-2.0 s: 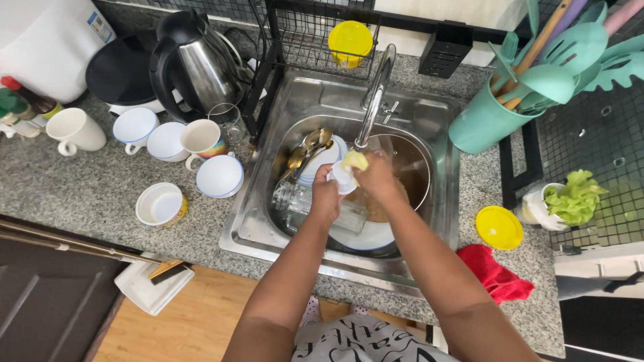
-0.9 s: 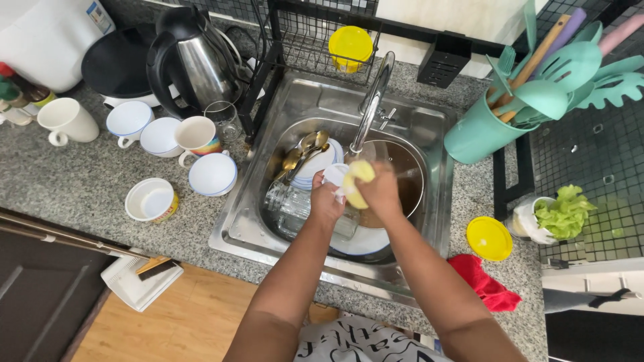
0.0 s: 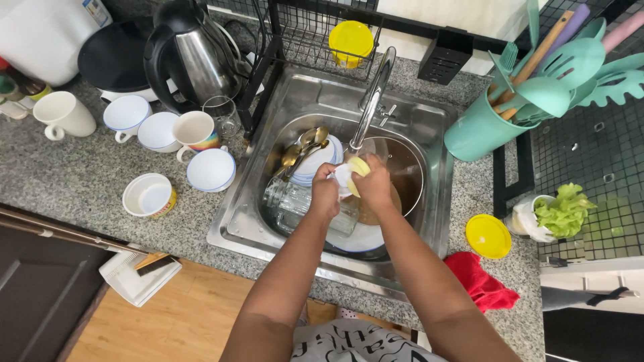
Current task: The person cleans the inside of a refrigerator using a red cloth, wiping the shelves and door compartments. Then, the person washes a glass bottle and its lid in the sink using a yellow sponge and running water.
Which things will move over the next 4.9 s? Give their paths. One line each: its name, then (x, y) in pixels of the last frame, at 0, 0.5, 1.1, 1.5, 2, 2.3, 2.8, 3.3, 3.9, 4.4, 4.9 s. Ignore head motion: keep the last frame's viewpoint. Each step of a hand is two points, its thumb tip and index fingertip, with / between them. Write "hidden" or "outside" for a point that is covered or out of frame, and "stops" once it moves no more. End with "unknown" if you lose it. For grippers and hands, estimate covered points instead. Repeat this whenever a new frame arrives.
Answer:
yellow sponge: (357, 171) (369, 178) (374, 171) (382, 169) (378, 173) (350, 181) (365, 173) (349, 185) (359, 168) (387, 153) (358, 170)
left hand: (342, 177)/(342, 169) (340, 179)/(327, 159) (344, 176)/(343, 169) (335, 162)/(353, 164) (330, 163)/(349, 165) (334, 159)/(351, 162) (328, 161)/(344, 164) (336, 163)/(351, 167) (338, 161)/(348, 156) (319, 160)/(339, 156) (335, 165)/(349, 161)
right hand: (354, 172)/(359, 162) (364, 177)/(372, 166) (371, 170)/(375, 156) (377, 166)/(380, 158) (372, 173)/(376, 160) (354, 188)/(360, 168) (362, 183)/(363, 166) (351, 191)/(351, 178) (355, 173)/(364, 164) (375, 156)/(381, 145) (354, 174)/(367, 165)

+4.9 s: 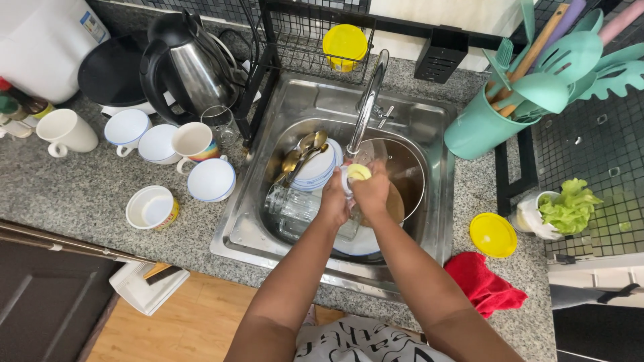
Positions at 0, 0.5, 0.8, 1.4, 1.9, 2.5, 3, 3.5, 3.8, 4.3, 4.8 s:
white bottle lid: (346, 181) (347, 178) (353, 184) (347, 183) (352, 195) (363, 197) (388, 193) (369, 181) (358, 184) (352, 181) (352, 179)
yellow sponge: (358, 173) (385, 161) (391, 169) (362, 198) (365, 181) (379, 191) (522, 217) (495, 243) stops
left hand: (336, 169)/(350, 164) (329, 166)/(349, 162) (339, 164)/(361, 169) (338, 168)/(352, 174) (349, 172)/(363, 171) (363, 178)/(365, 178) (373, 169)/(395, 181) (357, 166)/(369, 168) (342, 171)/(355, 170) (336, 168)/(348, 167) (334, 167)/(347, 165)
right hand: (355, 178)/(367, 168) (373, 167)/(375, 159) (379, 170)/(380, 160) (360, 199)/(365, 184) (360, 189)/(365, 171) (380, 188)/(391, 174) (499, 217)/(525, 206) (441, 195)/(467, 178) (394, 120)/(393, 127) (385, 115)/(384, 122) (377, 120)/(386, 122)

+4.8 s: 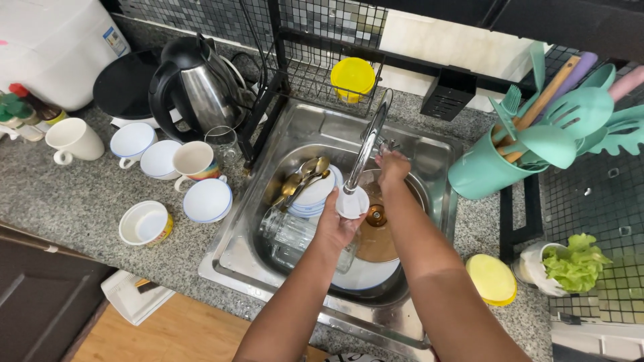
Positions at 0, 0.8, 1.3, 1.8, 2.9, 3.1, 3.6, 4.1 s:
white bottle lid: (352, 202) (338, 212) (338, 215) (341, 211) (355, 202) (362, 200) (341, 202) (351, 201)
chrome faucet handle: (387, 146) (374, 145) stops
left hand: (336, 188)/(349, 188) (337, 204)/(339, 200) (338, 198)/(351, 201) (337, 200)/(346, 203) (346, 195)/(355, 193) (342, 204)/(348, 196) (328, 188)/(341, 185) (340, 182)/(355, 182)
right hand: (383, 148)/(391, 151) (344, 208)/(348, 205) (341, 217)/(337, 206) (342, 220)/(343, 208) (351, 199)/(365, 189) (365, 193)/(368, 189) (348, 195)/(339, 186) (356, 222)/(369, 183)

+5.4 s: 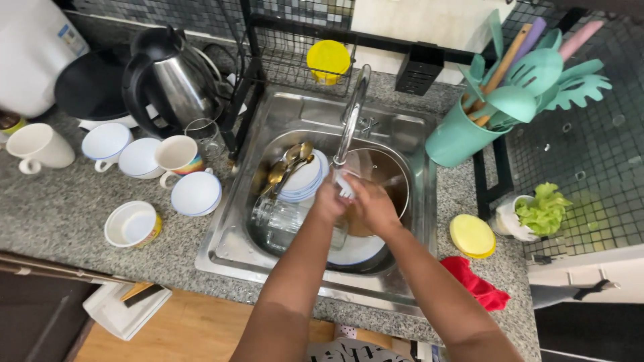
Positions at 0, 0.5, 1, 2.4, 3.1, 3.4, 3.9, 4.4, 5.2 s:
white bottle lid: (343, 184) (339, 190) (321, 188) (272, 151) (319, 150) (328, 151) (299, 172) (296, 166) (311, 160)
ribbed glass bottle with handle: (292, 218) (292, 218) (313, 219) (316, 207) (346, 196) (352, 193) (337, 205) (330, 207) (330, 217)
left hand: (331, 167)/(347, 171) (329, 172)/(341, 168) (320, 177)/(319, 170) (253, 146)/(261, 145) (305, 151)/(318, 149) (313, 152)/(323, 152) (287, 176)/(299, 169) (284, 172)/(301, 160) (299, 166)/(311, 160)
right hand: (356, 201)/(345, 175) (362, 184)/(361, 171) (330, 176)/(321, 177) (325, 206)/(323, 210) (365, 196)/(367, 200) (374, 188)/(372, 192) (349, 172)/(355, 168) (344, 170)/(336, 166) (321, 186)/(330, 166)

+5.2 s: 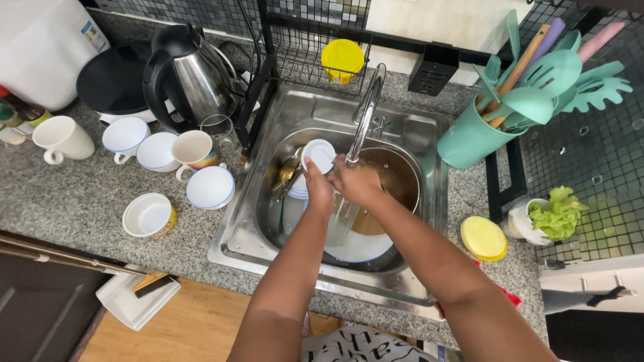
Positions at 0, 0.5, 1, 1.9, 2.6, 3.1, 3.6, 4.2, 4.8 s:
white bottle lid: (319, 156) (323, 168) (313, 181) (259, 163) (271, 171) (321, 176) (282, 169) (289, 208) (310, 188)
ribbed glass bottle with handle: (342, 209) (344, 211) (340, 206) (319, 181) (330, 185) (376, 192) (337, 188) (330, 204) (338, 204)
left hand: (307, 161)/(318, 155) (309, 169)/(315, 178) (300, 181)/(305, 187) (252, 169)/(276, 157) (263, 177)/(288, 173) (312, 174)/(337, 178) (272, 171)/(299, 176) (279, 207)/(295, 213) (298, 190)/(300, 198)
right hand: (330, 181)/(338, 160) (339, 190)/(349, 181) (343, 189)/(351, 191) (365, 170)/(359, 179) (375, 179)/(373, 184) (419, 182)/(424, 182) (383, 183)/(377, 177) (347, 169)/(346, 172) (336, 181)/(335, 181)

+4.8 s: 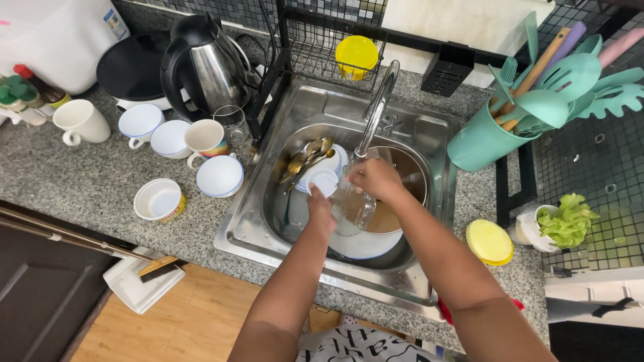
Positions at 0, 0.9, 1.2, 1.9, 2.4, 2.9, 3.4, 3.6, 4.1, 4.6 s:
white bottle lid: (323, 183) (339, 161) (346, 170) hidden hidden (320, 185) (342, 165) (348, 164) (334, 179) (317, 197)
ribbed glass bottle with handle: (350, 201) (351, 197) (350, 196) (342, 190) (352, 192) (366, 200) (406, 182) (416, 174) (420, 171) (392, 181)
left hand: (310, 185)/(312, 192) (346, 175)/(343, 150) (350, 182)/(357, 149) (342, 186)/(334, 164) (357, 183)/(352, 162) (336, 167)/(334, 154) (344, 158)/(345, 153) (355, 164)/(354, 155) (349, 163)/(355, 157) (326, 185)/(331, 174)
right hand: (349, 179)/(348, 179) (351, 181)/(356, 161) (353, 168)/(355, 165) (355, 155)/(356, 143) (362, 183)/(367, 189) (370, 182)/(372, 189) (360, 178)/(376, 172) (366, 183)/(374, 178) (379, 167)/(380, 166) (350, 183)/(362, 172)

